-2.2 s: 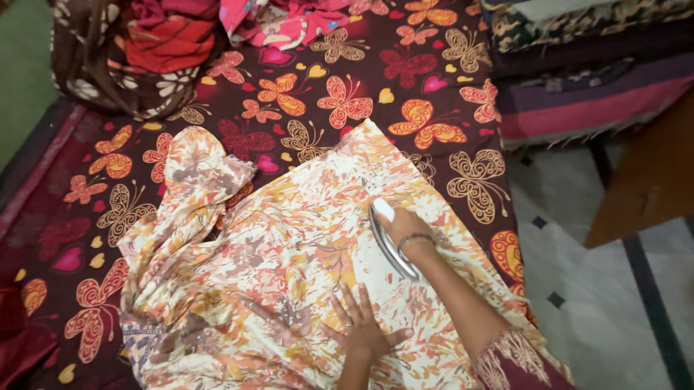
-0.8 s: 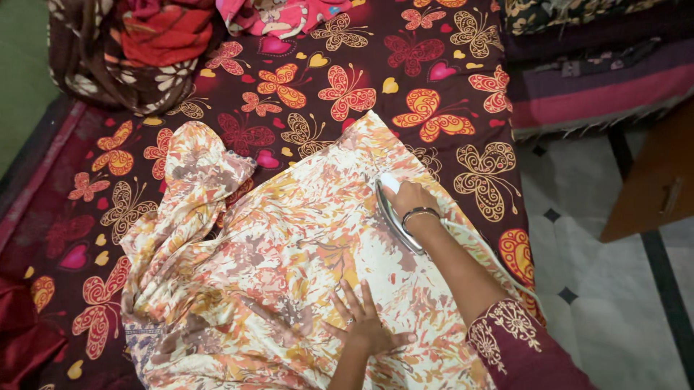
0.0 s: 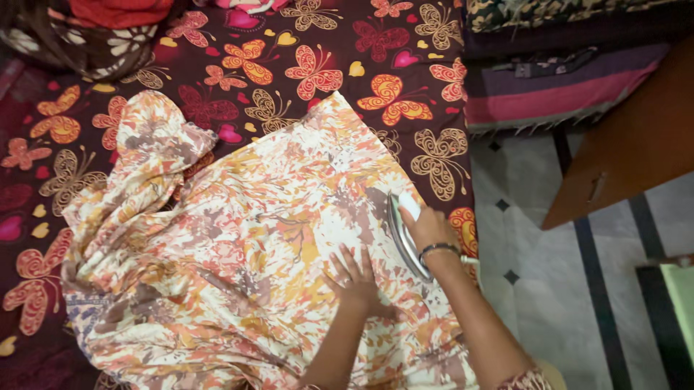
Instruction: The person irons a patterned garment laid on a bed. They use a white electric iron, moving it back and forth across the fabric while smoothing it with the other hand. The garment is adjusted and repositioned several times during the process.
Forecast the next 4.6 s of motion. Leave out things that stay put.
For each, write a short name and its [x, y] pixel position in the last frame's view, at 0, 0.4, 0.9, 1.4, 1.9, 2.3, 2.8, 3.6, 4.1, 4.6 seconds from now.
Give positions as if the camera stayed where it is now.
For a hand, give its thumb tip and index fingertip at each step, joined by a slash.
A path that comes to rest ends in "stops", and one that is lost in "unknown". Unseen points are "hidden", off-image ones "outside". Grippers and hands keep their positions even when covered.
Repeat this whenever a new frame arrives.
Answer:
white electric iron: [412, 235] [388, 178] [414, 240] [406, 232] [384, 181] [406, 255] [387, 226] [374, 252] [359, 251] [332, 193]
left hand: [398, 320]/[359, 251] [402, 319]/[358, 249] [404, 322]/[357, 247] [404, 321]/[359, 248] [403, 317]/[358, 247] [402, 320]/[362, 247] [362, 301]/[318, 251] [361, 303]/[315, 249] [350, 307]/[310, 250] [352, 303]/[310, 247]
right hand: [400, 209]/[419, 213] [374, 153]/[395, 163] [403, 217]/[422, 223] [396, 203]/[415, 210] [370, 154]/[388, 165] [394, 232]/[409, 228] [374, 203]/[394, 211] [353, 233]/[373, 241] [343, 233]/[360, 233] [313, 177]/[331, 184]

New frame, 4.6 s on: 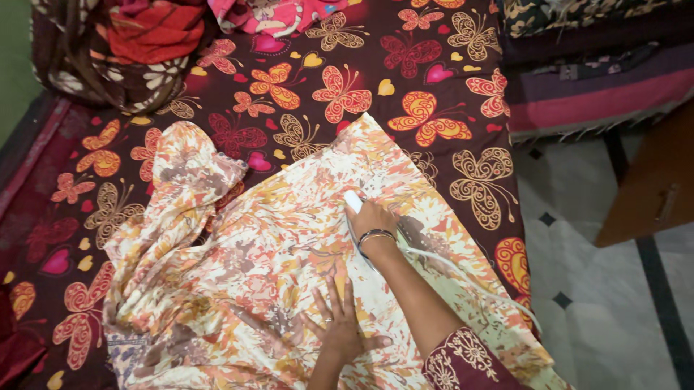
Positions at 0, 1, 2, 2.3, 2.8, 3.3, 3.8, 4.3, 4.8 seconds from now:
white electric iron: [365, 224] [385, 277] [432, 310] [420, 283] [393, 209] [469, 301] [434, 218] [443, 247] [450, 277]
left hand: [393, 346]/[345, 282] [392, 351]/[344, 284] [392, 351]/[343, 282] [427, 361]/[374, 278] [432, 356]/[376, 275] [430, 358]/[376, 275] [431, 355]/[376, 275] [430, 352]/[378, 276] [509, 352]/[495, 315]
right hand: [346, 208]/[364, 214] [362, 259]/[385, 262] [412, 288]/[435, 284] [402, 260]/[424, 265] [377, 185]/[398, 193] [456, 276]/[476, 277] [419, 191]/[441, 201] [429, 220]/[449, 227] [435, 249]/[455, 255]

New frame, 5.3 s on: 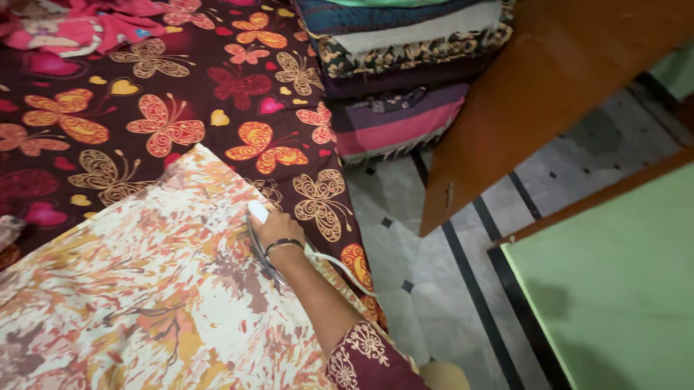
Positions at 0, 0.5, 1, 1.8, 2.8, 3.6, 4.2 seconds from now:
white electric iron: [269, 242] [294, 307] [252, 248] [334, 328] [306, 300] [275, 251] [296, 276]
cream and orange floral garment: [108, 330] [108, 330] [108, 330] [110, 365] outside [128, 376] outside
left hand: [347, 290]/[331, 274] [312, 333]/[300, 315] [217, 367]/[231, 343] outside/[342, 389] [173, 319]/[153, 309] outside outside
right hand: [250, 217]/[272, 223] [277, 293]/[297, 285] [228, 224]/[251, 227] [320, 303]/[339, 315] [285, 281]/[306, 278] [256, 234]/[274, 222] [278, 257]/[304, 254]

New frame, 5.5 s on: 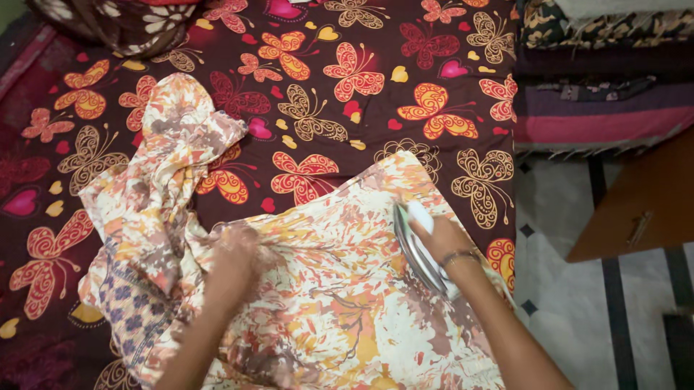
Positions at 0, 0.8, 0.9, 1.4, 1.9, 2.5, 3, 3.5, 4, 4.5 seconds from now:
white electric iron: [425, 247] [422, 295] [420, 291] [372, 209] [387, 292] [338, 217] [377, 273] [376, 219] [392, 217] [427, 242]
cream and orange floral garment: [280, 298] [279, 312] [281, 313] [288, 287] stops
left hand: [264, 260]/[254, 240] [291, 357]/[284, 357] [307, 303]/[303, 302] [307, 230]/[303, 218] [295, 235]/[279, 210] [317, 257]/[309, 229] [329, 286]/[324, 253] [388, 324]/[353, 263] [396, 292]/[344, 247] [401, 293]/[363, 235]
right hand: [412, 224]/[432, 231] [410, 277]/[426, 277] [405, 269]/[426, 271] [358, 190]/[374, 191] [367, 281]/[386, 274] [325, 195]/[338, 196] [359, 256]/[373, 245] [362, 198]/[378, 201] [379, 196]/[396, 197] [419, 218]/[435, 227]

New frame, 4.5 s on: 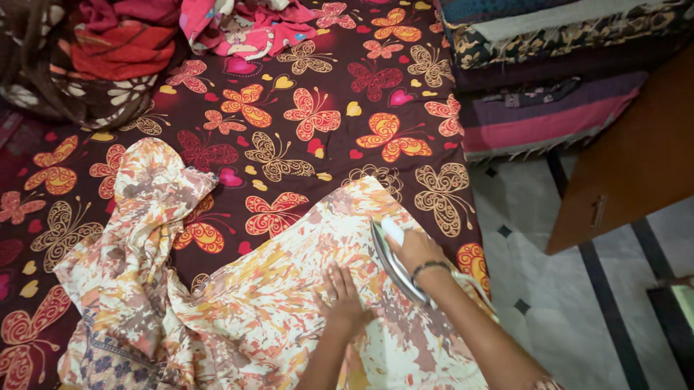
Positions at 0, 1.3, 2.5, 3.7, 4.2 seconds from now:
white electric iron: [399, 259] [405, 242] [392, 268] [372, 287] [327, 227]
left hand: [385, 313]/[340, 263] [393, 318]/[340, 264] [379, 337]/[330, 277] [376, 348]/[324, 293] [376, 346]/[324, 295]
right hand: [387, 238]/[405, 243] [391, 219]/[410, 226] [375, 246]/[392, 249] [356, 272]/[373, 273] [310, 212]/[327, 211]

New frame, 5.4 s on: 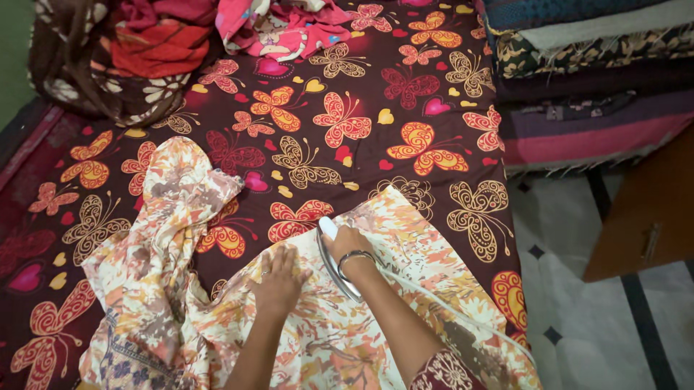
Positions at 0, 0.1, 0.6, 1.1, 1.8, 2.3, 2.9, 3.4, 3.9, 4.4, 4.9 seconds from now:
white electric iron: [340, 257] [339, 255] [374, 348] [333, 262] [409, 347] [363, 252] [422, 311] [410, 268] [394, 236] [466, 310] [408, 214]
left hand: [309, 270]/[292, 246] [310, 272]/[292, 245] [315, 313]/[306, 275] outside/[305, 306] [351, 379]/[309, 301] [403, 377]/[365, 319] [405, 375]/[346, 294] [405, 375]/[346, 294] [407, 369]/[345, 296] [410, 366]/[345, 295] [410, 362]/[345, 295]
right hand: [324, 238]/[341, 239] [322, 240]/[339, 241] [344, 339]/[370, 342] [316, 243]/[334, 245] [388, 329]/[411, 324] [346, 234]/[364, 235] [408, 290]/[426, 292] [396, 247]/[415, 250] [378, 215]/[391, 206] [454, 285]/[475, 291] [395, 195]/[411, 198]

